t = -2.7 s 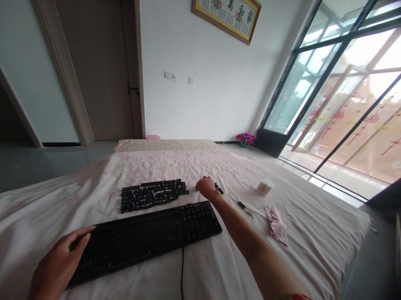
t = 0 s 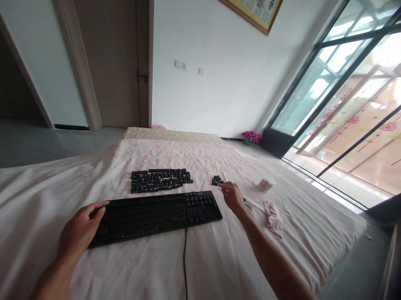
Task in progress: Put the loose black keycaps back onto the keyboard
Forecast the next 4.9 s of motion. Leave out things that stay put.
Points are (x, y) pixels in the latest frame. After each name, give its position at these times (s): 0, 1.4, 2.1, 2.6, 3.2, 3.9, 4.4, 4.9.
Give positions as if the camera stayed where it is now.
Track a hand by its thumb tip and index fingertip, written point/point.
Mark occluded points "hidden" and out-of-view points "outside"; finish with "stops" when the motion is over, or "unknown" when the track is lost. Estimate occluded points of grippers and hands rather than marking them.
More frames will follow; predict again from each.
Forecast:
small black keycap: hidden (200, 184) (207, 195) (207, 203) hidden hidden hidden hidden
right hand: (224, 189)/(217, 184) (201, 183)/(200, 183) (208, 194)/(205, 193) (209, 208)/(205, 205) (215, 214)/(204, 204) (223, 190)/(215, 186) (221, 174)/(220, 175) (214, 173)/(214, 173)

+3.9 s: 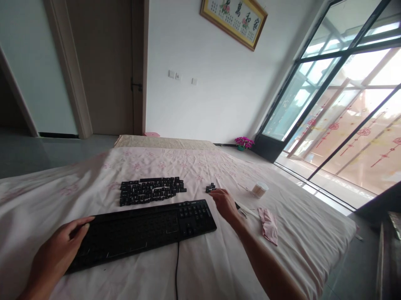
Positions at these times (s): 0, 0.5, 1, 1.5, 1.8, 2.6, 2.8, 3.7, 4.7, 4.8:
small black keycap: hidden hidden (208, 181) (193, 192) (194, 191) (205, 213) (205, 213) hidden hidden hidden
right hand: (216, 197)/(208, 194) (215, 181)/(214, 182) (208, 180)/(208, 180) (193, 190)/(193, 189) (195, 191)/(194, 191) (207, 215)/(203, 214) (207, 217)/(202, 215) (218, 229)/(202, 215) (208, 186)/(207, 186) (208, 185)/(207, 186)

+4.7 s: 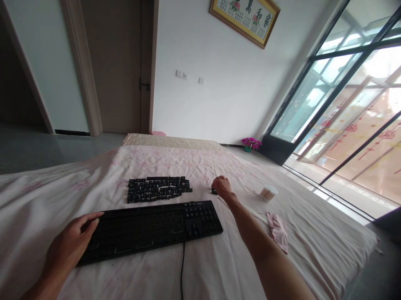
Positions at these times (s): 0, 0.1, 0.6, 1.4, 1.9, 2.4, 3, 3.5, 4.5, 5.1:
small black keycap: (213, 187) (213, 188) (200, 193) (201, 206) (203, 222) stops
right hand: (215, 187)/(213, 188) (215, 186)/(213, 187) (200, 191)/(200, 193) (203, 207)/(200, 205) (206, 227)/(203, 225) (205, 226)/(203, 226) (208, 228)/(203, 222) (207, 226)/(204, 228) (206, 224)/(206, 230) (206, 225)/(207, 232)

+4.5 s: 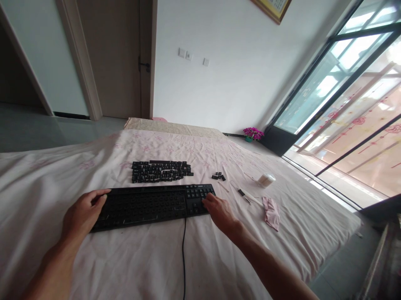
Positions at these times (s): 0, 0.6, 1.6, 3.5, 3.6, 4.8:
small black keycap: hidden hidden hidden (207, 181) (207, 181) (208, 201)
right hand: (206, 204)/(206, 209) (207, 204)/(207, 210) (220, 181)/(215, 177) (208, 181)/(207, 181) (208, 181)/(207, 181) (209, 205)/(208, 204)

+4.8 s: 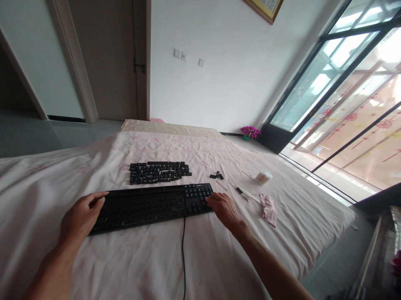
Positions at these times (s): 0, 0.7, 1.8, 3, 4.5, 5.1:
small black keycap: hidden hidden hidden (198, 178) (211, 199) (210, 199)
right hand: (207, 203)/(207, 203) (207, 203)/(207, 204) (216, 206)/(205, 199) (198, 176)/(198, 175) (213, 201)/(209, 200) (212, 203)/(210, 203)

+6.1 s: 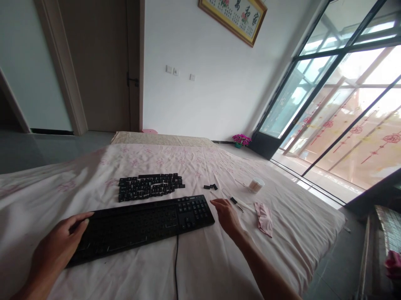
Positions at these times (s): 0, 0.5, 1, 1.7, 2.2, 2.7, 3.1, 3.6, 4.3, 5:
small black keycap: (207, 187) (207, 187) (205, 186) (202, 188) (206, 205) (207, 216) (202, 220) (201, 219) stops
right hand: (218, 206)/(209, 201) (208, 188)/(206, 187) (208, 186)/(206, 187) (206, 189)/(204, 188) (208, 208)/(204, 203) (209, 222)/(204, 220) (208, 223)/(201, 223) (205, 223)/(199, 222) (204, 224)/(199, 220) (202, 223)/(200, 225)

